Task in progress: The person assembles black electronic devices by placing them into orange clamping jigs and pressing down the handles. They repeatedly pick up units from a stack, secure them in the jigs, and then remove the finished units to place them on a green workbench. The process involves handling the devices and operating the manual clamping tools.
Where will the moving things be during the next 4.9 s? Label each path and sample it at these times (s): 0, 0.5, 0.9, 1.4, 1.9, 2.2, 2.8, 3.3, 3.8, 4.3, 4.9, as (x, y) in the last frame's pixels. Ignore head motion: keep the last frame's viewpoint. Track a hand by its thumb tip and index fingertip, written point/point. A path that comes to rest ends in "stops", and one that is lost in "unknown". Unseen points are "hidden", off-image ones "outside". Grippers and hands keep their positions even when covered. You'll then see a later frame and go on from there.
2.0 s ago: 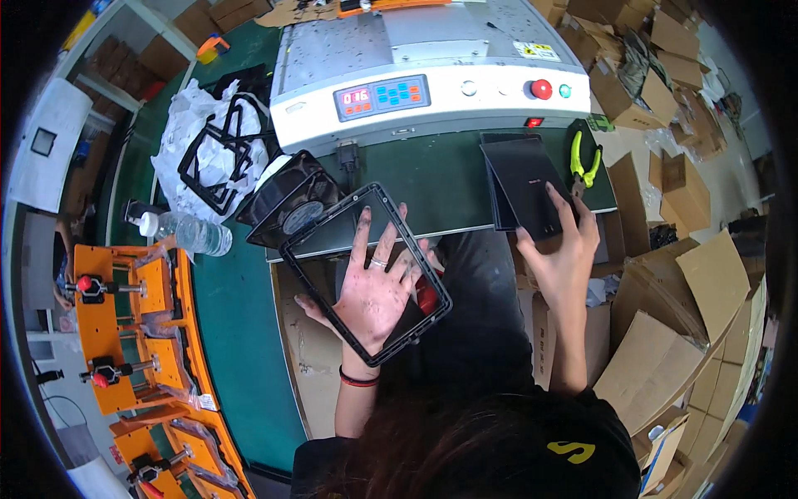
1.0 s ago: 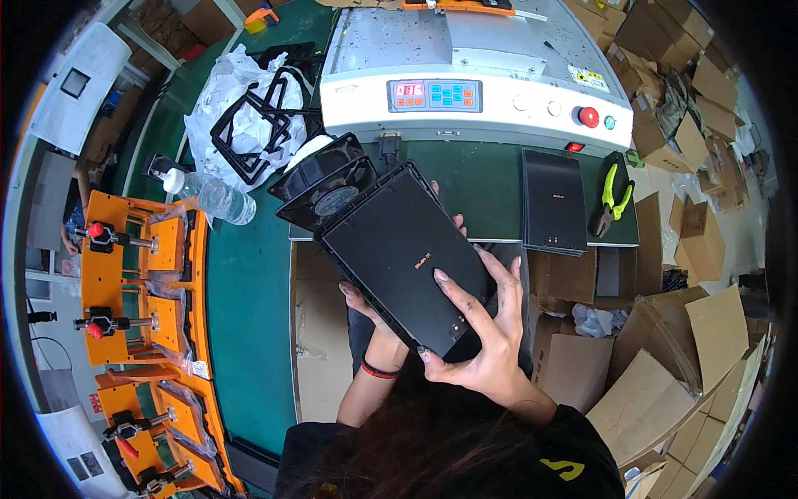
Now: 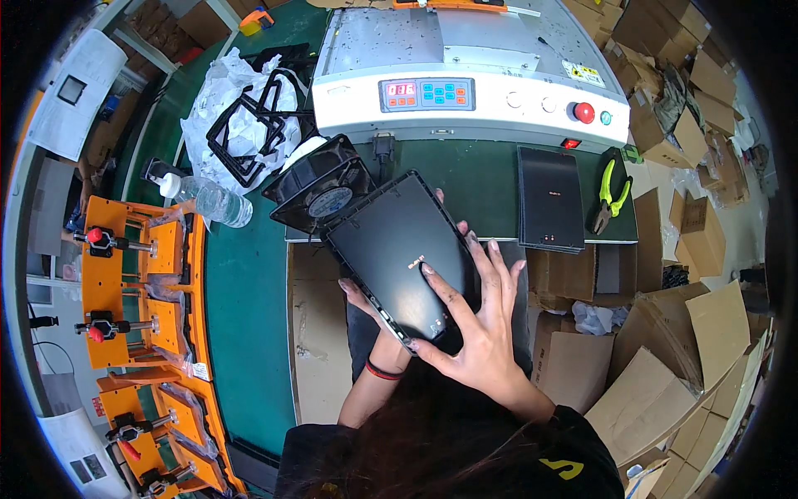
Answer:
black plastic bezel frame: (401, 262) (425, 272) (431, 265) (269, 354) (210, 317) (214, 265) (226, 268) (282, 303) (258, 277) (207, 252) (202, 249)
black back panel with logo: (407, 259) (425, 272) (431, 265) (269, 354) (209, 317) (213, 265) (226, 268) (281, 303) (257, 278) (207, 252) (201, 249)
black assembled tablet shell: hidden hidden hidden hidden hidden hidden (166, 255) (190, 234) (203, 256) (259, 335) (259, 335)
red-handled toggle clamp with orange plate: (96, 236) (96, 236) (96, 236) (96, 236) (96, 236) (96, 236) (85, 219) (60, 246) stops
left hand: (327, 283)/(409, 197) (383, 269)/(451, 209) (393, 261)/(403, 236) (234, 386)/(230, 361) (187, 356)/(192, 335) (113, 270)/(92, 274) (46, 206)/(41, 213) (197, 254)/(188, 248) (244, 289)/(228, 272) (210, 347)/(198, 326) (138, 271)/(146, 242)
right hand: (416, 338)/(430, 272) (426, 343)/(427, 295) (463, 284)/(465, 240) (314, 380)/(271, 321) (240, 360)/(209, 349) (243, 306)/(228, 302) (242, 293)/(237, 295) (300, 331)/(295, 331) (284, 337)/(272, 333) (211, 278)/(210, 276) (206, 265)/(205, 266)

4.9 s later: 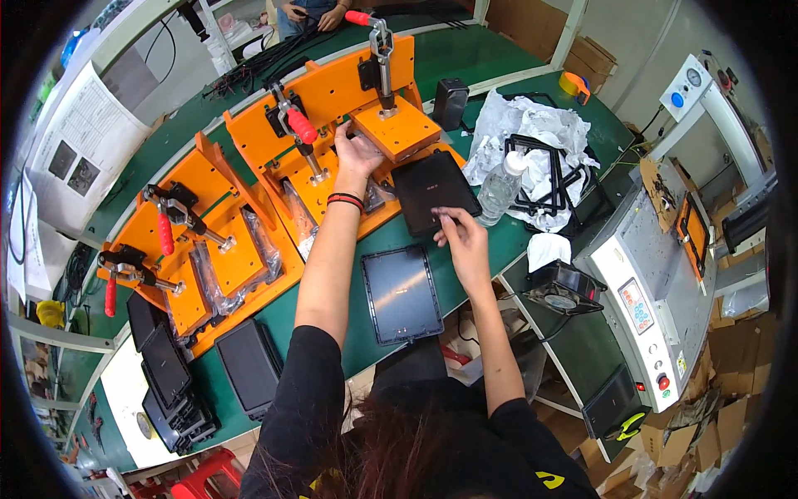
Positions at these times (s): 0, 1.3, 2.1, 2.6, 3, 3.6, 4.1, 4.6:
black plastic bezel frame: (435, 192) (412, 164) (416, 162) (412, 166) (413, 166) (406, 170) stops
black back panel with logo: (435, 192) (412, 165) (414, 164) (410, 168) (412, 168) (405, 168) stops
left hand: (347, 118)/(377, 112) (359, 129)/(372, 124) (358, 137)/(372, 127) (355, 133)/(372, 125) (351, 131)/(369, 123) (347, 123)/(365, 116) (357, 138)/(344, 124) (376, 152)/(352, 129)
right hand: (445, 216)/(437, 212) (423, 169)/(426, 166) (420, 174)/(426, 164) (425, 179)/(424, 170) (424, 180)/(422, 169) (459, 117)/(415, 109) (440, 116)/(425, 115) (433, 63)/(441, 58)

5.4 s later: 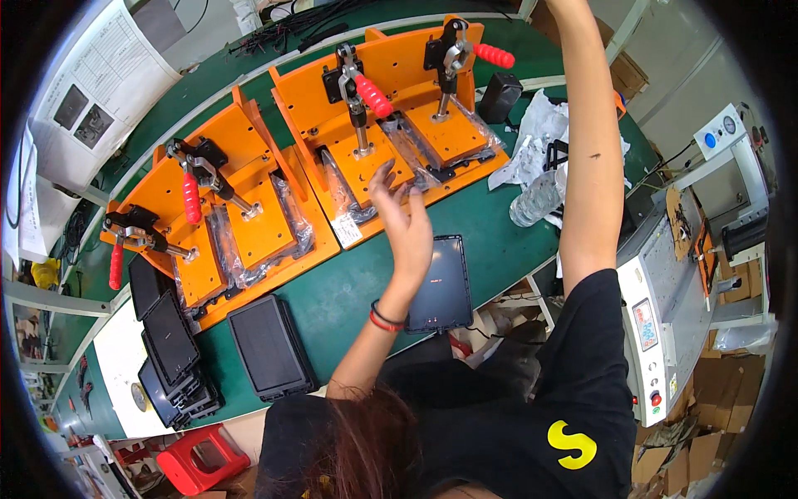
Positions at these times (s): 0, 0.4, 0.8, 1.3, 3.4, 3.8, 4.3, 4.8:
black assembled tablet shell: (440, 284) (440, 284) (434, 278) (544, 338) (258, 354) (258, 344) (263, 345) (264, 351)
stack of black tablet shells: (272, 347) (272, 347) (272, 347) (272, 347) (284, 389) (279, 385) (281, 380) (284, 388)
red-handled toggle clamp with orange plate: (491, 55) (453, 48) (479, 63) stops
left hand: (412, 188)/(387, 163) (397, 224)/(377, 198) (400, 285)/(378, 261) (455, 296)/(499, 272) (200, 333)/(210, 314) (210, 321)/(219, 305) (219, 350)/(232, 330) (220, 354)/(233, 335)
right hand: outside (451, 38)/(479, 8) (440, 290)/(477, 264) (542, 364)/(580, 332) (290, 357)/(291, 316) (280, 363)/(291, 317) (281, 349)/(291, 308) (284, 358)/(291, 319)

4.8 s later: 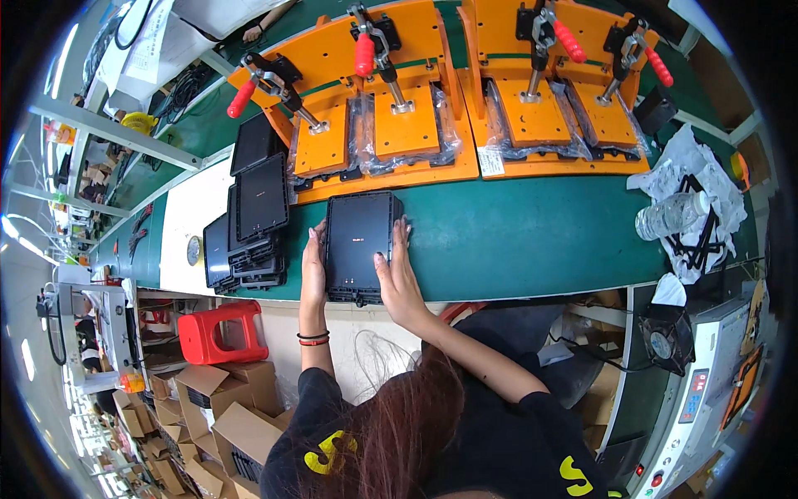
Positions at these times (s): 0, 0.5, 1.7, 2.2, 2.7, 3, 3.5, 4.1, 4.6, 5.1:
stack of black tablet shells: (358, 287) (349, 241) stops
black plastic bezel frame: hidden hidden hidden (740, 372) (727, 401) (710, 282) (689, 251) (696, 284) (679, 405) (628, 461)
black plastic bezel frame: hidden hidden outside outside hidden (698, 455) (719, 400) (729, 401) (735, 398) (735, 398)
left hand: (308, 229)/(329, 219) (409, 247)/(425, 216) unknown
right hand: (375, 257)/(399, 224) (456, 316)/(490, 257) outside outside unknown

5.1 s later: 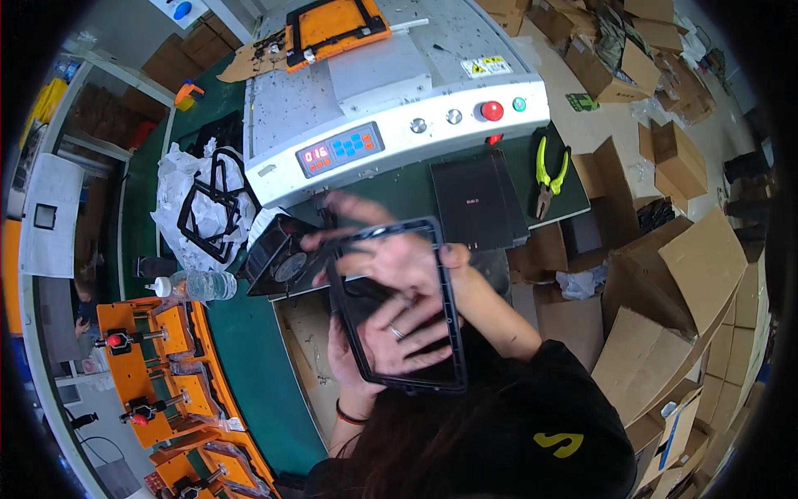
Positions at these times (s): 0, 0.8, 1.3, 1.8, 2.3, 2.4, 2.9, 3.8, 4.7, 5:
black plastic bezel frame: (397, 306) (352, 289) (357, 281) (370, 283) (380, 291) (389, 291) (311, 329) (271, 343) (222, 393) (219, 384)
black back panel with logo: (478, 201) (484, 197) (381, 278) (376, 280) (380, 291) (389, 292) (310, 330) (270, 344) (221, 394) (218, 385)
left hand: (332, 309)/(408, 283) (292, 308)/(359, 235) (307, 299)/(369, 225) (310, 304)/(375, 225) (310, 301)/(387, 232) (327, 296)/(386, 242) (287, 357)/(280, 335) (149, 365)/(130, 384) (177, 462)/(173, 463) (203, 433)/(211, 428)
right hand: (451, 255)/(331, 200) (490, 246)/(523, 198) (402, 350)/(403, 273) (396, 350)/(397, 277) (421, 312)/(448, 250) (435, 297)/(447, 249) (342, 323)/(327, 295) (301, 355)/(294, 353) (232, 393)/(232, 398) (221, 393)/(223, 391)

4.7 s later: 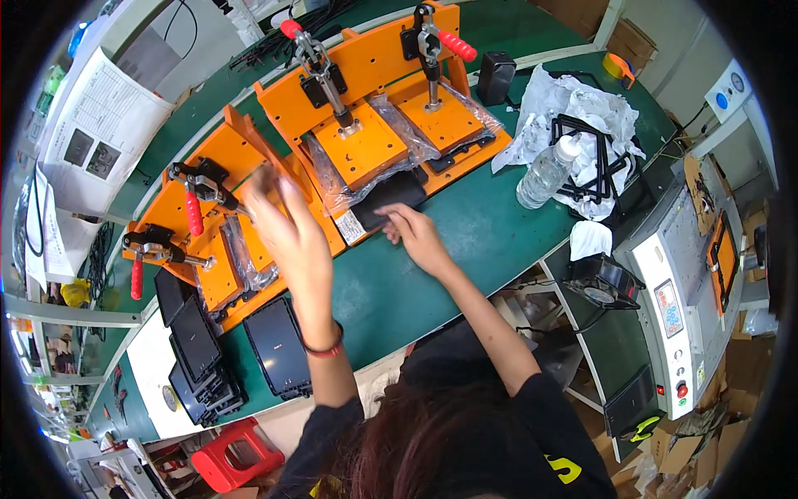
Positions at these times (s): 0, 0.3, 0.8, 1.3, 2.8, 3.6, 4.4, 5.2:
black assembled tablet shell: hidden hidden hidden (407, 229) (348, 314) hidden hidden hidden
black plastic bezel frame: hidden hidden hidden hidden hidden outside outside (561, 378)
left hand: (287, 174)/(267, 160) (314, 182)/(317, 186) (309, 168)/(326, 164) (305, 149)/(309, 154) (455, 369)/(463, 355) (518, 358)/(515, 355) (529, 362)/(528, 362) (562, 332)/(568, 338)
right hand: (396, 214)/(384, 213) (381, 194)/(376, 191) (385, 185)/(380, 192) (423, 265)/(417, 264) (370, 295)/(383, 272) outside outside (554, 427)/(567, 413)

